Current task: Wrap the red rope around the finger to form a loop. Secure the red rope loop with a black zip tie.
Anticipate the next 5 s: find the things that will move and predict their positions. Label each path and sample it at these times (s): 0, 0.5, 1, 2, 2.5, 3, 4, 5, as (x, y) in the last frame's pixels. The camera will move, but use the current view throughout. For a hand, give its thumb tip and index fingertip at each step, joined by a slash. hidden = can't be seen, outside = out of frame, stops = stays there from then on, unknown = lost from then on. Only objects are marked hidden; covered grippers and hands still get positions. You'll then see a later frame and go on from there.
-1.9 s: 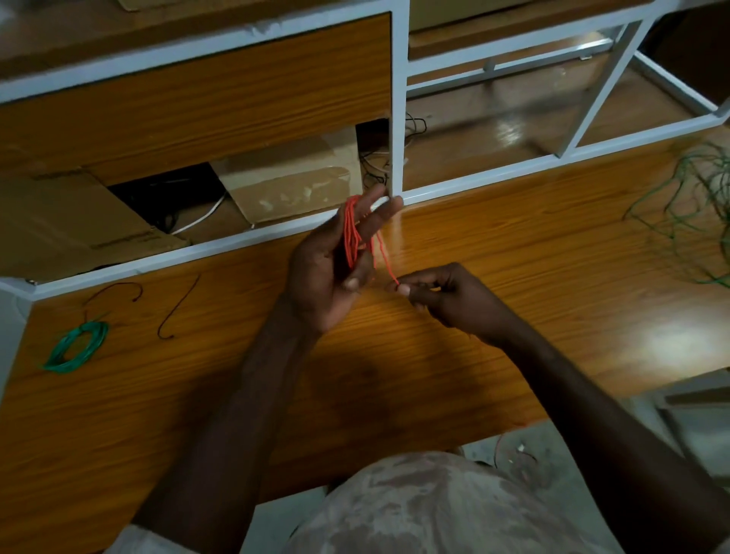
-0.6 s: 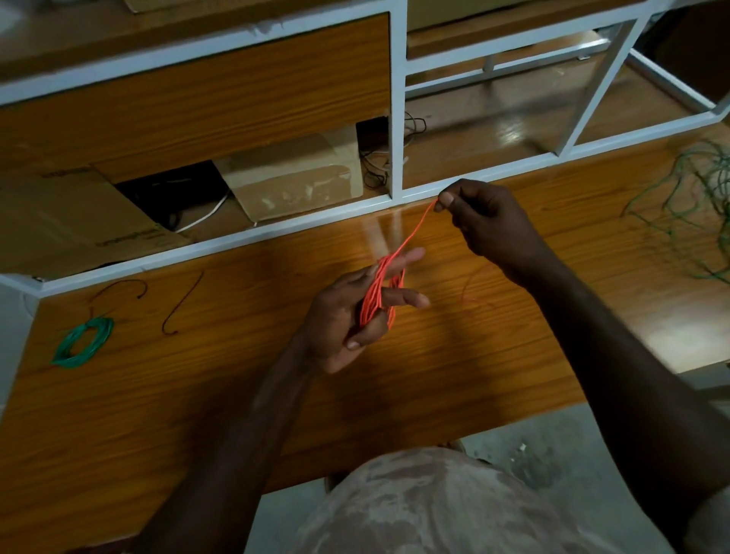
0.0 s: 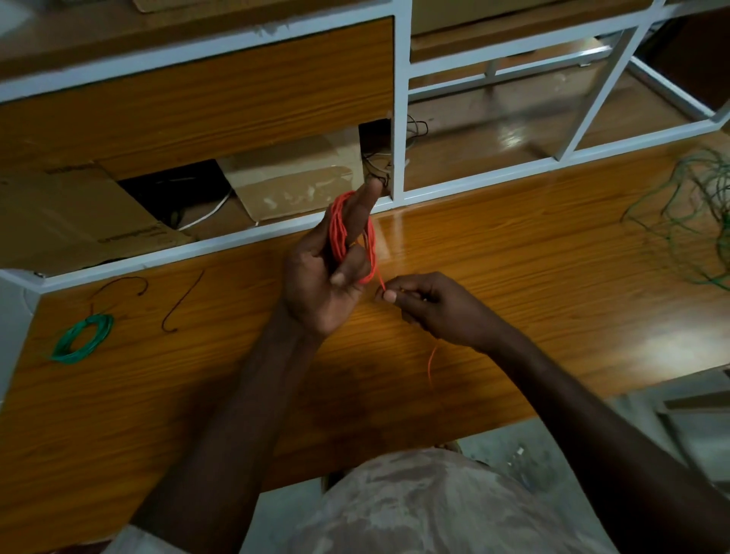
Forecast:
red rope: (342, 238) (355, 247) (376, 300) (330, 243) (381, 318) (364, 305) (352, 325) hidden
left hand: (338, 215)/(374, 193) (351, 226)/(356, 205) (374, 280)/(421, 265) (317, 215)/(315, 194) unknown
right hand: (390, 294)/(378, 300) (417, 285)/(404, 299) (440, 215)/(433, 224) (376, 362)/(361, 353) (420, 258)/(414, 260) (388, 265)/(384, 284) (361, 294)/(346, 284) (188, 293)/(177, 287)

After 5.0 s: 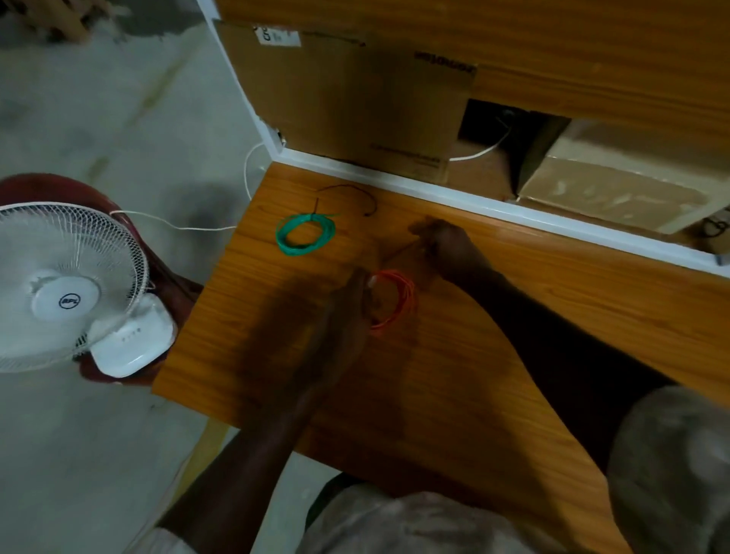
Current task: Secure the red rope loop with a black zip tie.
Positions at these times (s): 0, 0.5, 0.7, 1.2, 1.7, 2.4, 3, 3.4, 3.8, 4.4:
red rope: hidden hidden hidden (580, 340) (725, 392) (689, 393) (712, 423) (726, 427) outside outside
black zip tie: (400, 250) (438, 237) (476, 284) (630, 377) outside outside outside outside outside outside
right hand: (430, 249)/(418, 234) (461, 261)/(462, 271) (496, 317)/(495, 323) (598, 388)/(610, 397) (701, 423)/(684, 402) outside/(727, 416) outside outside outside outside

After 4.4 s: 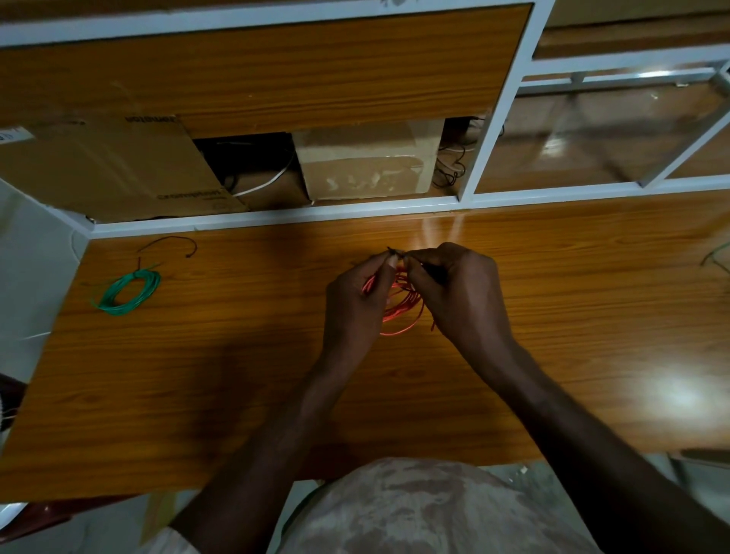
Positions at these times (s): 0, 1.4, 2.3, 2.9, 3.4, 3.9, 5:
red rope: (399, 298) (402, 322) (320, 313) (90, 334) (103, 359) (113, 359) (113, 359)
black zip tie: (397, 252) (413, 271) (314, 272) (111, 289) (129, 312) (128, 322) (128, 322)
left hand: (389, 259)/(400, 250) (394, 291)/(404, 288) (307, 285)/(316, 283) (69, 331)/(73, 317) (84, 349)/(83, 342) (57, 325)/(63, 320) (503, 326)/(508, 314)
right hand: (412, 257)/(405, 246) (434, 228)/(424, 237) (326, 263)/(320, 260) (115, 328)/(120, 327) (115, 350)/(138, 346) (131, 321)/(145, 332) (531, 334)/(521, 329)

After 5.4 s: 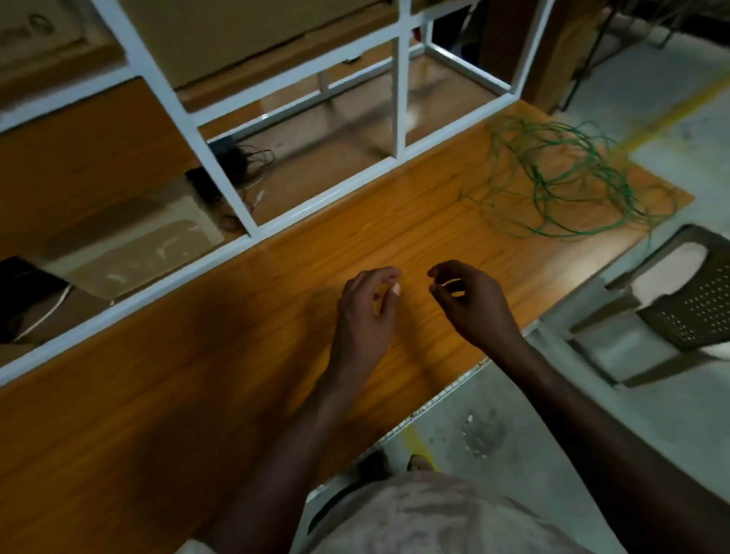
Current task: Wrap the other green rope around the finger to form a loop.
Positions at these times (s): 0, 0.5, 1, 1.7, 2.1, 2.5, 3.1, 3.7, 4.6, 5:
long green rope: (565, 179) (565, 179) (565, 179) (578, 167) (601, 159) (558, 195) (497, 228) (286, 307) (228, 338) (211, 317)
left hand: (393, 287)/(397, 273) (483, 259)/(492, 248) (597, 229)/(606, 220) (590, 226)/(594, 217) (560, 235)/(566, 229) (416, 343)/(417, 341) (265, 423)/(287, 424) (217, 318)/(238, 294) (175, 356)/(205, 328) (146, 319)/(172, 284)
right hand: (431, 285)/(428, 275) (521, 271)/(520, 264) (657, 240)/(650, 235) (628, 204)/(625, 206) (555, 211)/(550, 214) (416, 297)/(411, 274) (326, 344)/(321, 337) (319, 320)/(299, 314) (228, 250)/(234, 263) (250, 290)/(253, 301)

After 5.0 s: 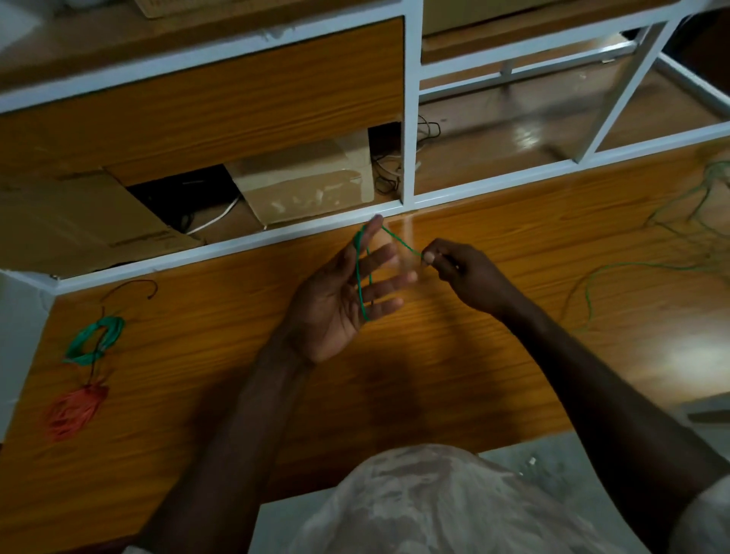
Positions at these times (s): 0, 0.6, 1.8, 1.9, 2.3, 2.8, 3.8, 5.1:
long green rope: (365, 268) (351, 264) (396, 272) (382, 253) (350, 220) (388, 299) (367, 226) (399, 274)
left hand: (359, 252)/(385, 226) (325, 210)/(318, 188) (379, 247)/(414, 230) (371, 229)/(397, 212) (346, 208)/(346, 182) (386, 295)/(409, 290) (351, 201)/(366, 181) (385, 253)/(422, 236)
right hand: (429, 255)/(426, 267) (415, 322)/(392, 315) (438, 268)/(436, 275) (432, 282)/(423, 287) (413, 310)/(400, 314) (471, 219)/(465, 231) (415, 318)/(397, 311) (444, 242)/(441, 252)

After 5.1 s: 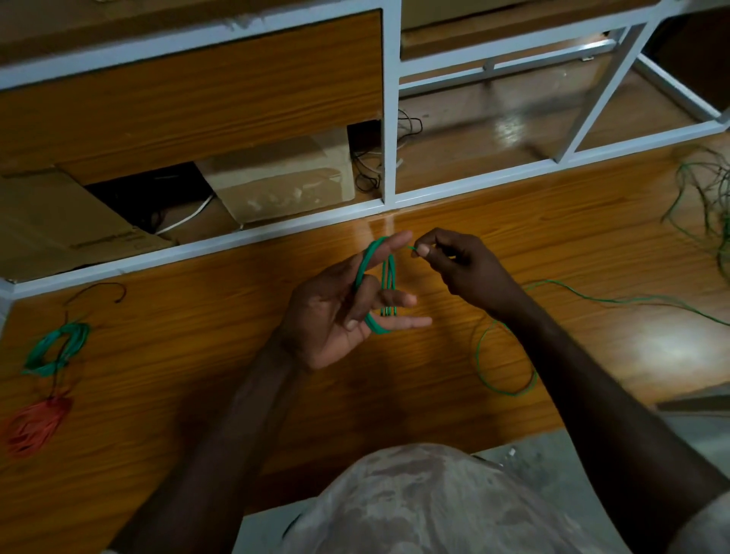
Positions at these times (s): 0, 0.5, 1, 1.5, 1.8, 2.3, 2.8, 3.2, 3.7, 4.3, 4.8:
long green rope: (376, 284) (353, 243) (320, 241) (371, 323) (356, 295) (352, 251) (343, 272) (349, 291) (370, 297) (336, 247) (342, 278)
left hand: (362, 263)/(401, 243) (331, 221)/(360, 197) (321, 243)/(327, 224) (378, 318)/(394, 317) (338, 277)/(370, 253) (331, 224)/(357, 200) (346, 268)/(355, 252) (349, 282)/(363, 288) (366, 284)/(402, 268) (319, 218)/(346, 197) (342, 270)/(358, 271)
right hand: (424, 248)/(421, 258) (406, 294)/(389, 280) (413, 303)/(407, 317) (452, 228)/(450, 240) (425, 274)/(426, 286) (382, 333)/(366, 328) (414, 294)/(405, 292) (415, 263)/(404, 261) (430, 244)/(421, 241) (389, 331)/(370, 316) (418, 284)/(414, 293)

